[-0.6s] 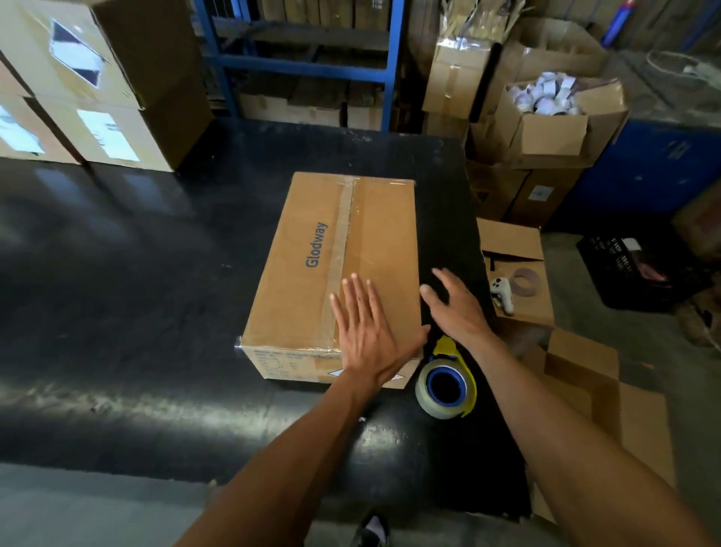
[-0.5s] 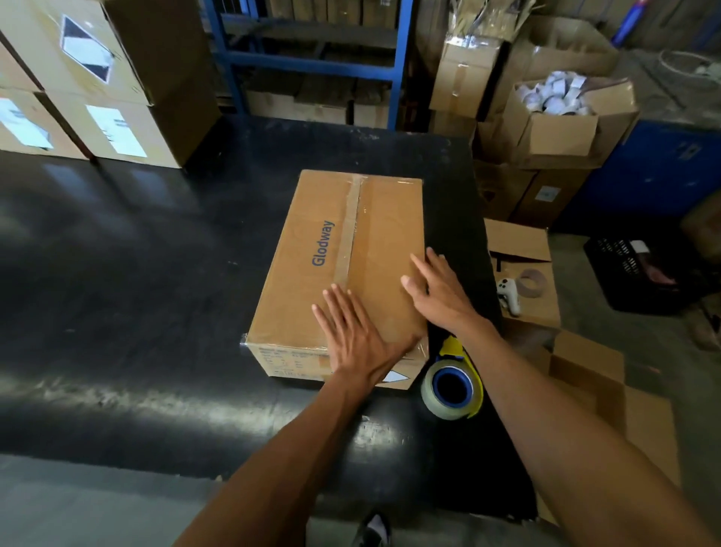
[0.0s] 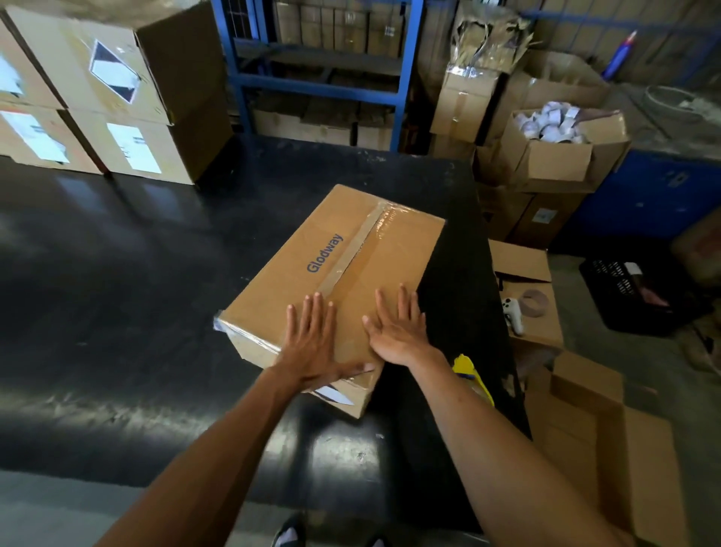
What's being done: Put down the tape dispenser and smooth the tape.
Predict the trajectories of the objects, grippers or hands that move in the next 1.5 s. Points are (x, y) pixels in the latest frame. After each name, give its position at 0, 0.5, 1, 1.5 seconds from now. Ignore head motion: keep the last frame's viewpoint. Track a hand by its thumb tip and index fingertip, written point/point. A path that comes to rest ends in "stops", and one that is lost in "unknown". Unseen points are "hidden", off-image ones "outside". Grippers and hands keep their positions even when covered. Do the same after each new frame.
brown Glodway cardboard box: (338, 288) (328, 281) (335, 275) (336, 271)
left hand: (372, 363)/(327, 299) (338, 367)/(306, 291) (314, 345)/(290, 267) (313, 315)/(292, 262)
right hand: (365, 317)/(380, 290) (357, 299)/(376, 276) (384, 294)/(404, 270) (380, 309)/(401, 277)

